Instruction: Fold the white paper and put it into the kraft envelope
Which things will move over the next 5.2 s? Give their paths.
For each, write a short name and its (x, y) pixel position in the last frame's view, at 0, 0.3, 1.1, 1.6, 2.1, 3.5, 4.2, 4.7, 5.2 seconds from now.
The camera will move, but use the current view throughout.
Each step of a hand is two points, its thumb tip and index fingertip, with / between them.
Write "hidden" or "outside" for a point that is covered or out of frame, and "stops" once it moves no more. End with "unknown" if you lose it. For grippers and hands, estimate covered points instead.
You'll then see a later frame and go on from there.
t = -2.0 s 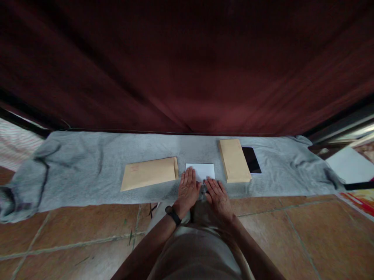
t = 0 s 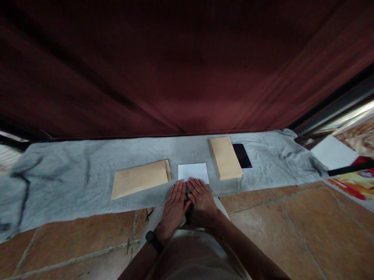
left hand: (188, 200)/(186, 184) (188, 201)/(184, 185) (194, 189)/(186, 177) (191, 179)/(189, 168) (193, 181)/(193, 171) (188, 201)/(186, 186) (199, 197)/(199, 184) (185, 186)/(184, 176) (189, 181)/(187, 176)
right hand: (190, 195)/(186, 183) (198, 195)/(195, 184) (201, 197)/(196, 185) (201, 194)/(197, 184) (199, 176)/(197, 168) (194, 196)/(191, 185) (202, 194)/(198, 183) (201, 188)/(197, 179) (201, 186)/(196, 177)

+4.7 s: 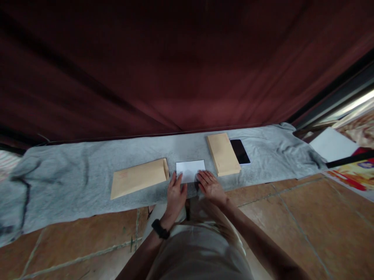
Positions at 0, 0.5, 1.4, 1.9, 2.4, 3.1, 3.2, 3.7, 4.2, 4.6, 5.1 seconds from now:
left hand: (184, 183)/(183, 174) (187, 178)/(185, 174) (178, 176)/(180, 175) (191, 190)/(189, 179) (192, 182)/(184, 170) (187, 187)/(190, 177) (185, 187)/(191, 178) (187, 186)/(192, 177) (185, 182)/(190, 180) (166, 184)/(162, 161) (152, 186)/(153, 160)
right hand: (200, 184)/(196, 176) (200, 182)/(194, 174) (195, 177)/(190, 170) (196, 181)/(190, 172) (197, 182)/(196, 171) (200, 180)/(197, 171) (201, 182)/(197, 172) (199, 184)/(195, 175) (201, 177)/(196, 174) (200, 180)/(197, 175) (199, 181)/(196, 174)

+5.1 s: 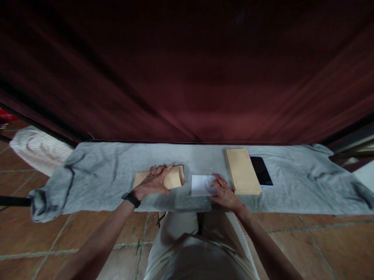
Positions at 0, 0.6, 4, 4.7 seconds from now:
kraft envelope: (160, 178) (163, 181) (174, 187) (171, 183)
left hand: (167, 192)/(171, 166) (167, 192)/(174, 166) (180, 197)/(192, 177) (174, 193)/(177, 169)

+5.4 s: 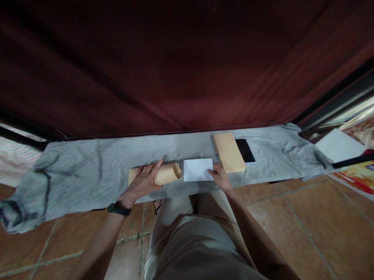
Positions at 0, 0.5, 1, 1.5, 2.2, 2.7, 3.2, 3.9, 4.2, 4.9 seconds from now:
kraft envelope: (155, 175) (161, 175) (163, 174) (172, 174) (177, 172) (181, 165) (182, 162) (185, 158) stops
left hand: (159, 185)/(161, 161) (165, 185)/(166, 161) (168, 185)/(170, 161) (175, 185)/(179, 161) (180, 184)/(186, 162) (174, 179)/(166, 168) (191, 175)/(188, 174) (183, 170)/(182, 167) (180, 170)/(180, 166) (182, 179)/(181, 169)
right hand: (208, 170)/(210, 172) (212, 170)/(211, 170) (209, 172)/(206, 174) (198, 173)/(198, 180) (196, 173)/(195, 179) (200, 168)/(197, 175) (197, 167)/(196, 173) (206, 172)/(203, 171) (202, 172)/(199, 169) (196, 178)/(193, 171)

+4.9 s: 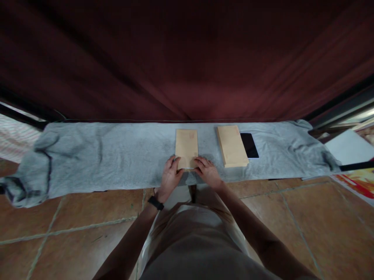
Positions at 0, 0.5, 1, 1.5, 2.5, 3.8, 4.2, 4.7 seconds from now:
left hand: (182, 169)/(181, 159) (183, 171)/(183, 162) (185, 171)/(187, 167) (184, 172)/(189, 166) (187, 183)/(185, 170) (186, 181)/(185, 167) (183, 181)/(181, 168) (180, 182)/(180, 168)
right hand: (196, 169)/(193, 162) (197, 169)/(192, 165) (196, 169)/(193, 166) (196, 166)/(194, 165) (187, 179)/(185, 169) (197, 177)/(196, 167) (193, 178)/(193, 166) (188, 179)/(186, 169)

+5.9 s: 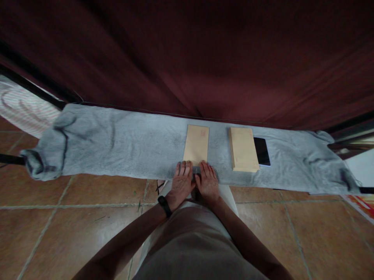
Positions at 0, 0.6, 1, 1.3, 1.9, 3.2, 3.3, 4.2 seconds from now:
left hand: (194, 179)/(192, 164) (193, 181)/(190, 164) (197, 180)/(197, 165) (194, 181)/(192, 165) (189, 164)/(190, 163) (188, 159)/(188, 155) (192, 165)/(194, 160) (195, 170)/(198, 160)

